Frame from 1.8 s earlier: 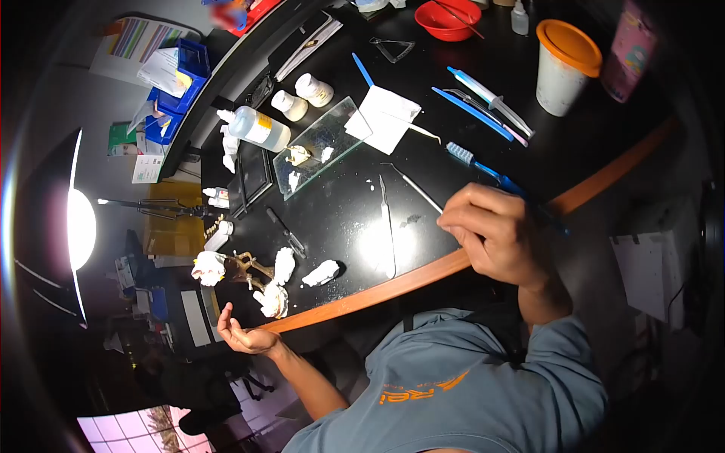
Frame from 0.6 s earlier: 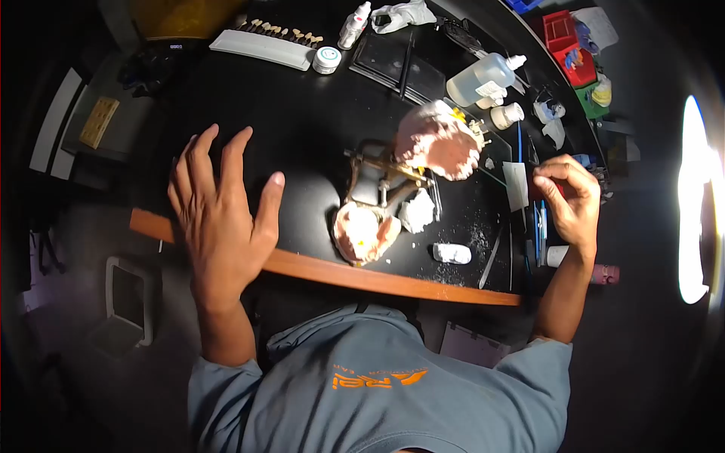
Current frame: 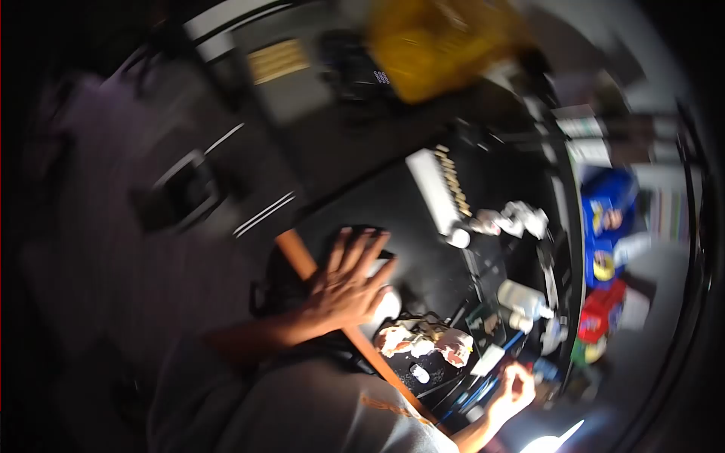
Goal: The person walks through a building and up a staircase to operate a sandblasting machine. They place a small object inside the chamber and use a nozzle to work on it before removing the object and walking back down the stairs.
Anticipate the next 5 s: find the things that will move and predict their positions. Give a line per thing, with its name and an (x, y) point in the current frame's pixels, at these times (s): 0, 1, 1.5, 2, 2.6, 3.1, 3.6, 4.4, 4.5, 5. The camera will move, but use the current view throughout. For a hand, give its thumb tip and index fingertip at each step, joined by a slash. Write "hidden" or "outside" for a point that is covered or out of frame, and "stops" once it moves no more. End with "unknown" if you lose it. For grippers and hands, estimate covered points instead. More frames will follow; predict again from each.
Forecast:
left hand: (386, 289)/(389, 259) (161, 374)/(166, 367) (86, 348)/(89, 347) (121, 364)/(123, 362) (65, 368)/(69, 369) (64, 344)/(65, 343) (60, 350)/(62, 349) (81, 384)/(80, 382) (81, 386)/(80, 385) outside
right hand: (509, 368)/(510, 369) (50, 367)/(49, 365) unknown

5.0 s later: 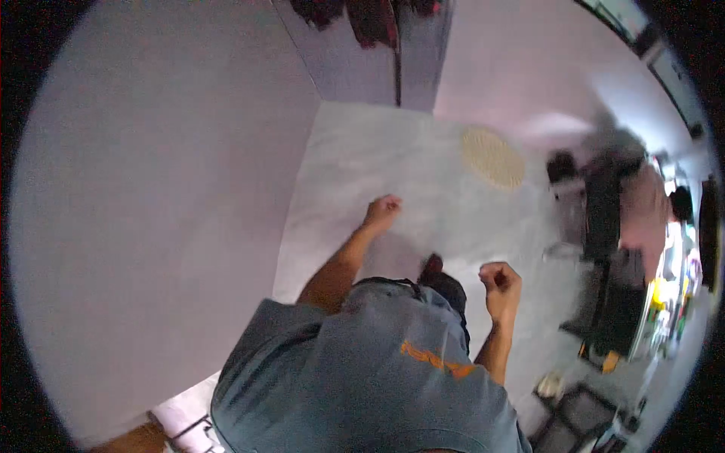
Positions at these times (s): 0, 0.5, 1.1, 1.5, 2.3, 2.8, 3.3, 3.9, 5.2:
dark gray door: (368, 45) (368, 45) outside outside outside outside outside (277, 37) outside
left hand: (398, 209)/(398, 206) (415, 69)/(413, 65) outside outside outside outside outside (331, 45)/(321, 55) outside
right hand: (483, 270)/(484, 270) (508, 88)/(506, 83) (529, 34)/(527, 32) (530, 30)/(529, 28) (475, 8)/(475, 8) outside outside outside outside

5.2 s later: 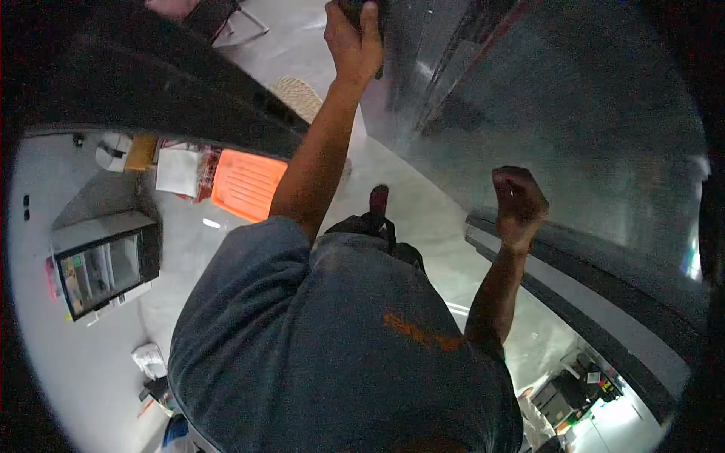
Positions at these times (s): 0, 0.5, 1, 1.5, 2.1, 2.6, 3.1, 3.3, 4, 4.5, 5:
small dental crown: hidden hidden hidden hidden (124, 255) (103, 286) (103, 336) (113, 355) (141, 408) (168, 437) outside
dark gray door: (436, 62) (393, 108) (414, 144) (414, 144) (414, 144) hidden hidden hidden hidden hidden hidden
left hand: (371, 2)/(355, 5) (321, 107)/(301, 101) (309, 150)/(296, 127) (248, 213)/(246, 191) (135, 253)/(137, 251) (104, 290)/(105, 288) (111, 342)/(111, 340) (120, 359)/(121, 358) (147, 409)/(147, 408) (174, 439)/(174, 438) outside
right hand: (495, 178)/(500, 174) (427, 242)/(430, 239) (345, 275)/(343, 275) (262, 233)/(263, 230) (124, 253)/(124, 251) (101, 284)/(102, 284) (103, 336)/(103, 336) (112, 354)/(112, 354) (140, 407)/(141, 407) (167, 436)/(167, 436) outside

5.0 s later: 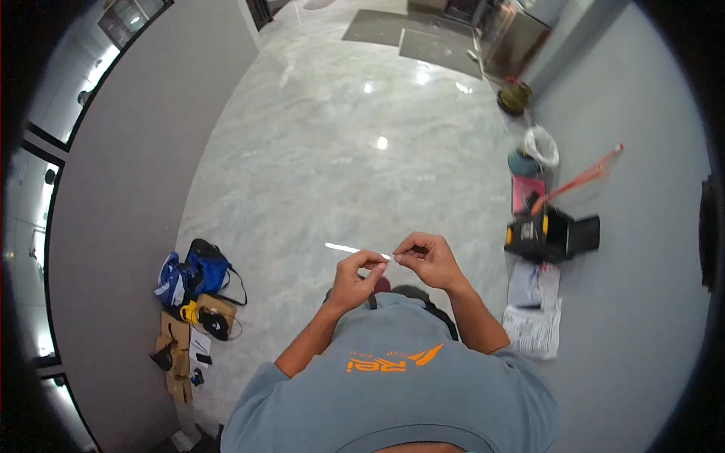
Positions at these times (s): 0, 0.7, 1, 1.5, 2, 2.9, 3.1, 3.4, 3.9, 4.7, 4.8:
small dental crown: (394, 255) (359, 25) outside outside outside hidden hidden hidden hidden hidden hidden
left hand: (381, 266)/(382, 262) (350, 18)/(352, 15) outside outside outside outside outside outside outside outside outside
right hand: (398, 260)/(398, 256) (360, 26)/(360, 25) outside outside outside outside outside outside outside outside outside

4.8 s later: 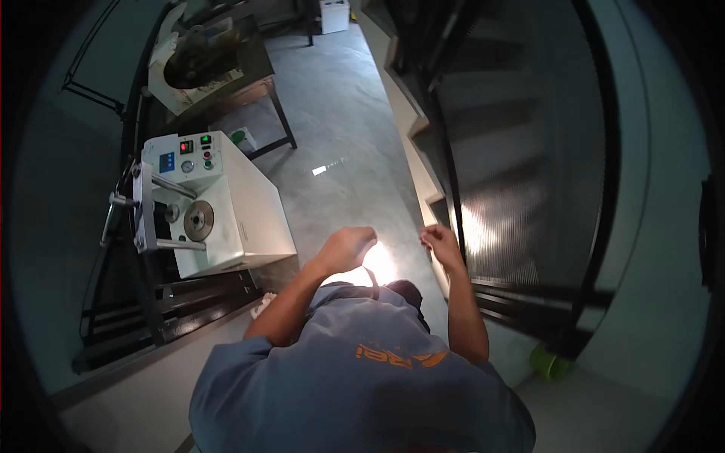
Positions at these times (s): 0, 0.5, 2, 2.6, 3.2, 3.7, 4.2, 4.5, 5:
left hand: (373, 244)/(370, 243) (358, 80)/(359, 80) outside outside outside outside outside outside outside
right hand: (425, 234)/(423, 232) (394, 86)/(393, 86) outside outside outside outside outside stops

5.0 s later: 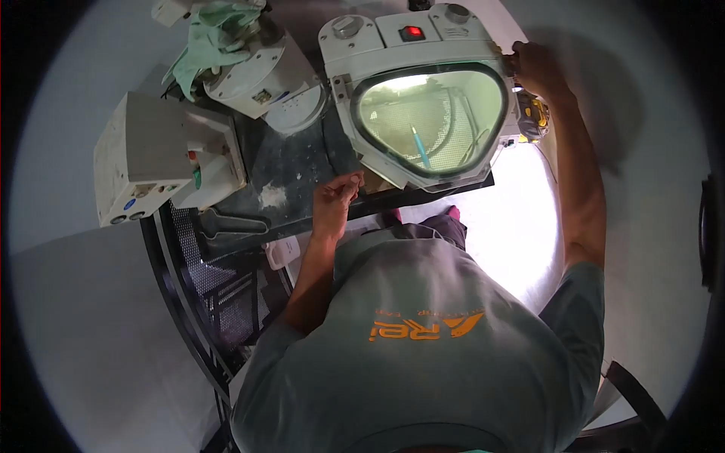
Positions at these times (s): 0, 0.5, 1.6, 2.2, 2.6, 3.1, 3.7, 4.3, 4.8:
small dental crown: (361, 178) (356, 186) hidden (378, 183) (390, 172) (404, 160) (417, 151) (427, 131) (428, 121)
blue sandblasting nozzle pen: (420, 147) (420, 147) (420, 147) (420, 147) (420, 147) (418, 151) (444, 120) (450, 116) (452, 116)
left hand: (357, 180)/(360, 176) (352, 186)/(356, 183) (355, 186)/(358, 183) (374, 183)/(378, 181) (391, 169)/(391, 168) (402, 165)/(401, 158) (416, 150)/(408, 146) (425, 128)/(419, 125) (426, 122)/(425, 121)
right hand: (515, 63)/(519, 58) (514, 60)/(519, 55) (517, 70)/(516, 64) (533, 110)/(532, 107) (469, 160)/(470, 157) (426, 142)/(416, 136) (442, 119)/(443, 109) (441, 113)/(440, 111) (443, 111)/(441, 108)

